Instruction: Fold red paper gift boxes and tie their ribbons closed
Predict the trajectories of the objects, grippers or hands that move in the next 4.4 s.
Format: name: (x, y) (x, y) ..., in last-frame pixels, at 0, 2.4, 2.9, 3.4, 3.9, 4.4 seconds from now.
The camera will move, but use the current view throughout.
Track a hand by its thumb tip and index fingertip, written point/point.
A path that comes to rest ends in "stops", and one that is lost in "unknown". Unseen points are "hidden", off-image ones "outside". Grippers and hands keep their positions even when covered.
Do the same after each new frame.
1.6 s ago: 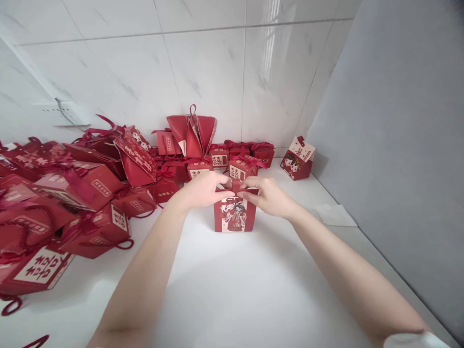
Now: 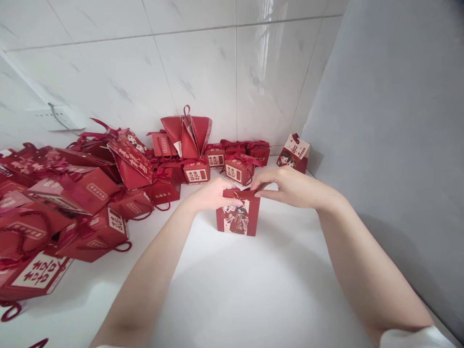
red paper gift box with cartoon couple print: (238, 212) (223, 192) (234, 193) (235, 195) (231, 192) (227, 191)
left hand: (244, 204)/(239, 204) (206, 192)/(215, 187) (217, 195)/(225, 191) (217, 196)/(226, 193) (213, 191)/(222, 191) (208, 191)/(217, 193)
right hand: (259, 193)/(253, 197) (262, 151)/(255, 146) unknown

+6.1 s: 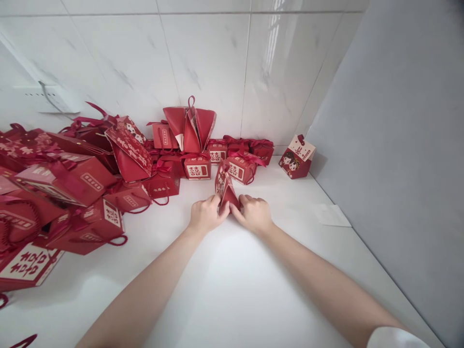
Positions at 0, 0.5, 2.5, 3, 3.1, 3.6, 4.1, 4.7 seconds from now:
red paper gift box with cartoon couple print: (227, 189) (226, 191) (227, 184) (221, 181) (221, 181) (218, 181) (228, 186) (229, 186)
left hand: (225, 204)/(220, 205) (226, 204)/(217, 212) (222, 197)/(211, 181) (215, 196)/(209, 178) unknown

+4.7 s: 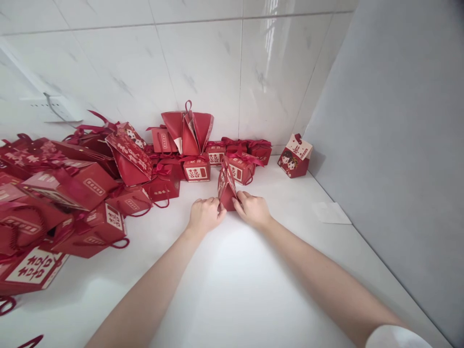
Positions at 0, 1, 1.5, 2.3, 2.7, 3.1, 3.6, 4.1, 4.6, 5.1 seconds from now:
left hand: (220, 205)/(217, 209) (220, 212)/(217, 215) (223, 198)/(220, 198) (224, 209)/(220, 212) (216, 202)/(211, 198) (196, 185)/(217, 186) (214, 193)/(230, 199) (206, 188)/(229, 200) (212, 193)/(229, 198) (210, 190)/(218, 186)
right hand: (235, 199)/(238, 199) (238, 207)/(240, 209) (234, 197)/(236, 196) (238, 203)/(241, 205) (237, 205)/(235, 207) (239, 200)/(244, 210) (253, 183)/(232, 187) (250, 185)/(235, 188) (247, 193)/(236, 187) unknown

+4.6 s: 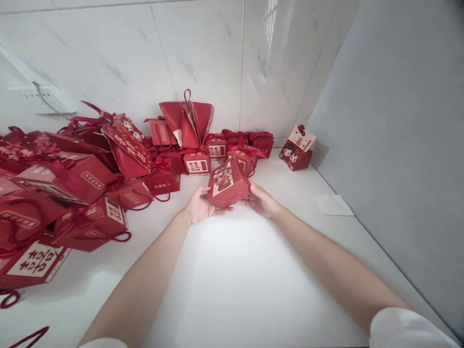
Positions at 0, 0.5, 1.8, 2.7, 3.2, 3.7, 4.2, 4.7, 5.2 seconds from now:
red paper gift box with cartoon couple print: (228, 184) (230, 182) (209, 180) (221, 190) (223, 185) (226, 187) (217, 184) (221, 188) (210, 181)
left hand: (213, 186)/(231, 191) (211, 182)/(219, 179) (194, 180)/(214, 174) (203, 186)/(226, 181) (215, 189)/(231, 183) (217, 192)/(236, 189) (204, 184)/(232, 181) (206, 184)/(229, 181) (195, 177)/(203, 170)

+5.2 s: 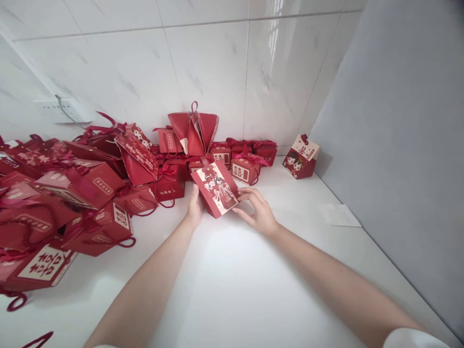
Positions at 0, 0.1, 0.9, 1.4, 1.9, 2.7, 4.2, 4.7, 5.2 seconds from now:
red paper gift box with cartoon couple print: (215, 188) (221, 188) (232, 195) (235, 197) (230, 193) (231, 187) (227, 193) (234, 190) (233, 190)
left hand: (201, 184)/(209, 177) (213, 190)/(211, 178) (224, 198)/(225, 188) (224, 200)/(228, 192) (219, 196)/(222, 190) (216, 189)/(223, 190) (209, 186)/(218, 187) (222, 192)/(227, 188) (220, 193)/(226, 187)
right hand: (237, 209)/(238, 200) (239, 205)/(243, 191) (248, 193)/(243, 186) (250, 194)/(246, 187) (245, 192)/(242, 184) (247, 190)/(245, 192) (236, 210)/(236, 190) (248, 190)/(245, 190) (246, 201)/(245, 195)

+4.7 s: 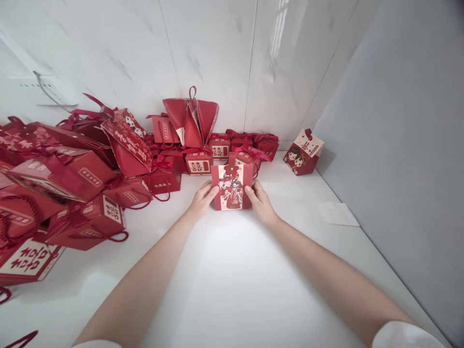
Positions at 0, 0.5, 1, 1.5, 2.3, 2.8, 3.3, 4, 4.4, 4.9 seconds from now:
left hand: (219, 187)/(224, 183) (217, 188)/(223, 182) (217, 187)/(216, 180) (215, 185)/(219, 178) (212, 181)/(223, 181) (203, 180)/(220, 183) (217, 190)/(216, 173) (225, 189)/(217, 174) (212, 180)/(215, 172) (228, 200)/(218, 172)
right hand: (247, 186)/(243, 186) (244, 198)/(243, 190) (245, 195)/(247, 193) (245, 194)/(242, 185) (250, 194)/(256, 165) (246, 196)/(243, 176) (243, 200)/(249, 170) (235, 208)/(240, 180) (242, 197)/(240, 182) (230, 213)/(233, 186)

